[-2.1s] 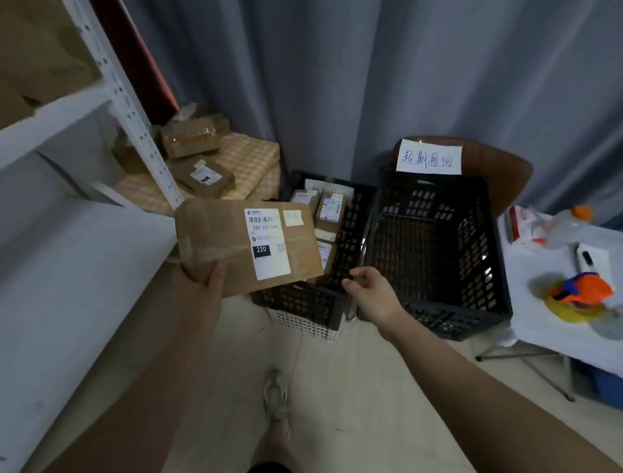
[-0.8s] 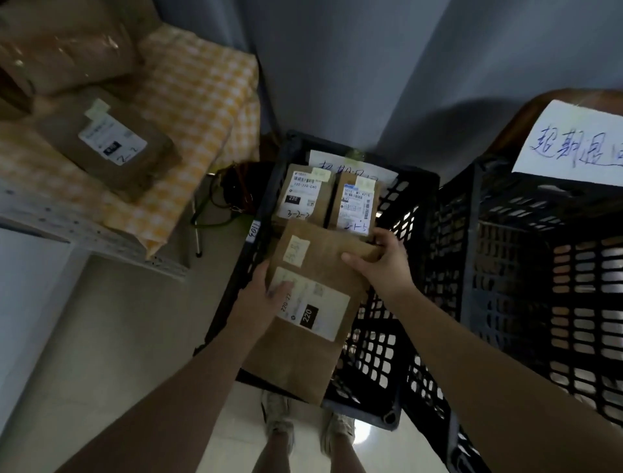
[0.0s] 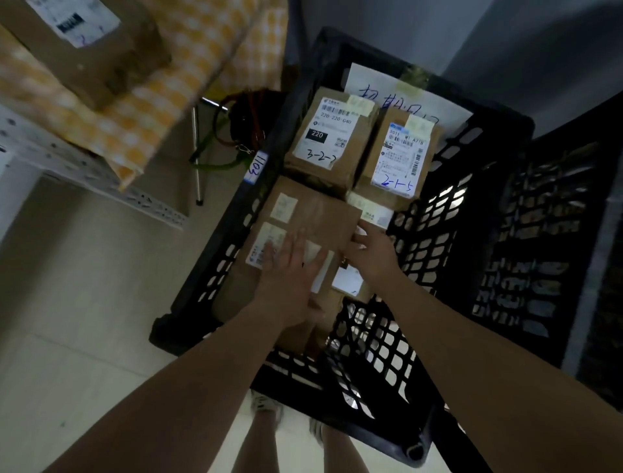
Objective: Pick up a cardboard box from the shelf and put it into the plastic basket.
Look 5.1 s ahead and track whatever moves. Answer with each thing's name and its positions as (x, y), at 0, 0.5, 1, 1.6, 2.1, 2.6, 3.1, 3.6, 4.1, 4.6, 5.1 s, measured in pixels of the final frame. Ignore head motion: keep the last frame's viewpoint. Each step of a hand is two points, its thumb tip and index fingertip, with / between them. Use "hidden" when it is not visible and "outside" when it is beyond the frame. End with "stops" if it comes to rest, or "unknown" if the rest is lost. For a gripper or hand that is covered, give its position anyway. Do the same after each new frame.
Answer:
left hand: (326, 305)/(325, 240) (306, 267)/(308, 235) unknown
right hand: (343, 246)/(347, 225) (365, 263)/(362, 238) (426, 303)/(403, 197) unknown

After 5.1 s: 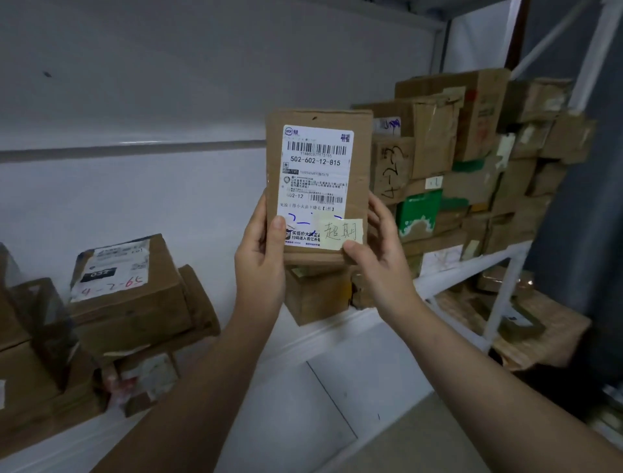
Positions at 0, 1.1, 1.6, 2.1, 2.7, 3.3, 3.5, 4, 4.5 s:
small cardboard box with blue-marked label: (317, 187) outside outside outside outside outside outside stops
left hand: (277, 218)/(270, 187) outside outside outside outside outside outside outside outside
right hand: (343, 243)/(364, 191) outside outside outside outside outside outside outside outside

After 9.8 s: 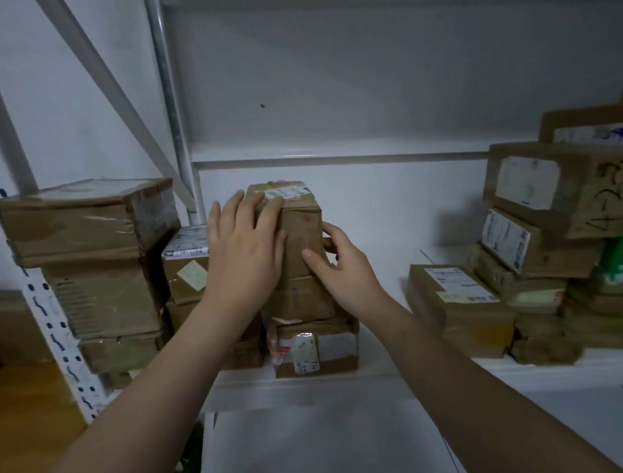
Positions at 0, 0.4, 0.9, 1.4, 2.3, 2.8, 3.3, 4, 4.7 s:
cardboard box with red-printed tape and 070 label: (287, 229) (273, 231) (273, 231) (273, 231) (273, 231) (273, 231) hidden hidden hidden
cardboard box with white label and yellowish end: (459, 309) (459, 309) (471, 310) (472, 298) (448, 306) (565, 378) outside hidden outside
left hand: (278, 230)/(272, 200) (376, 255)/(371, 231) (473, 304)/(448, 286) (479, 335)/(445, 312) (434, 376)/(399, 322) (541, 469)/(498, 379) outside unknown
right hand: (304, 245)/(313, 219) (390, 259)/(388, 237) (514, 325)/(506, 303) (506, 326)/(500, 314) (455, 384)/(492, 324) (566, 471)/(622, 417) outside unknown

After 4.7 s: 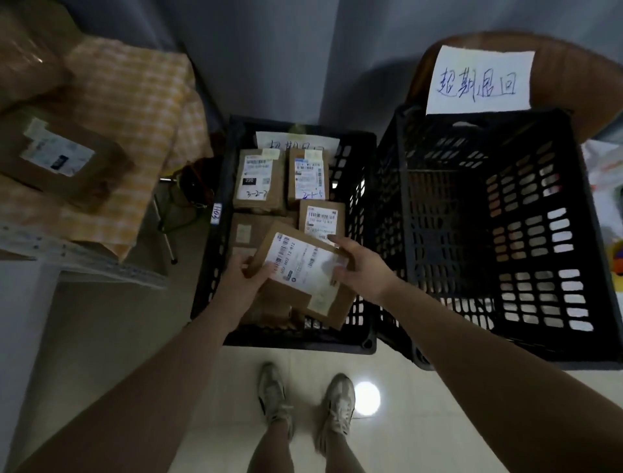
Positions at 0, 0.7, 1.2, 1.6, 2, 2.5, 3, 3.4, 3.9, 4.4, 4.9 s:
cardboard box with white label and yellowish end: (304, 273) (319, 293) (313, 287) (303, 276) (259, 238) (245, 196) (251, 149) (250, 157) (259, 175) (259, 175) hidden
right hand: (332, 268)/(330, 238) (317, 332)/(301, 266) (303, 326)/(306, 257) (300, 315)/(311, 248) (267, 271)/(275, 235) (265, 200)/(272, 195) (268, 194)/(267, 170) (268, 197)/(261, 166) (282, 199)/(273, 174) unknown

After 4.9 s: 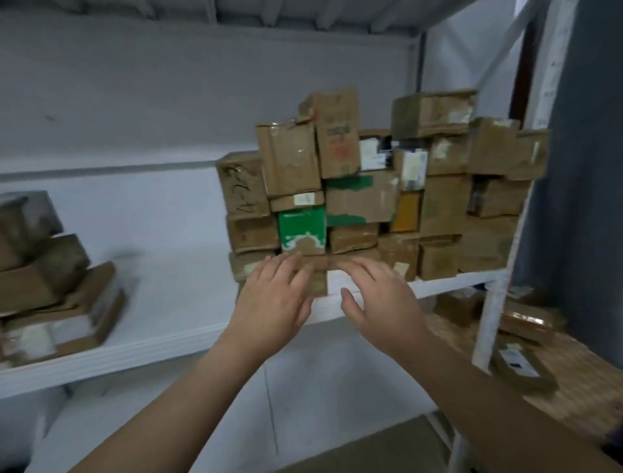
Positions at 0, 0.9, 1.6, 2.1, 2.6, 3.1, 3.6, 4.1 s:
long cardboard box marked 4-2-3: (243, 184) (209, 169) (117, 183) (119, 174) (112, 197) (108, 259) (108, 301) (101, 290)
left hand: (309, 296)/(305, 270) (235, 211)/(211, 143) (134, 213)/(99, 212) (116, 230)/(100, 193) (112, 241)/(91, 204) (113, 286)/(84, 255) (87, 342)/(105, 313) (122, 295)/(128, 285)
right hand: (345, 293)/(341, 271) (250, 197)/(259, 165) (152, 219)/(175, 190) (122, 205)/(184, 184) (157, 216)/(169, 188) (128, 276)/(165, 247) (138, 322)/(142, 298) (164, 288)/(165, 266)

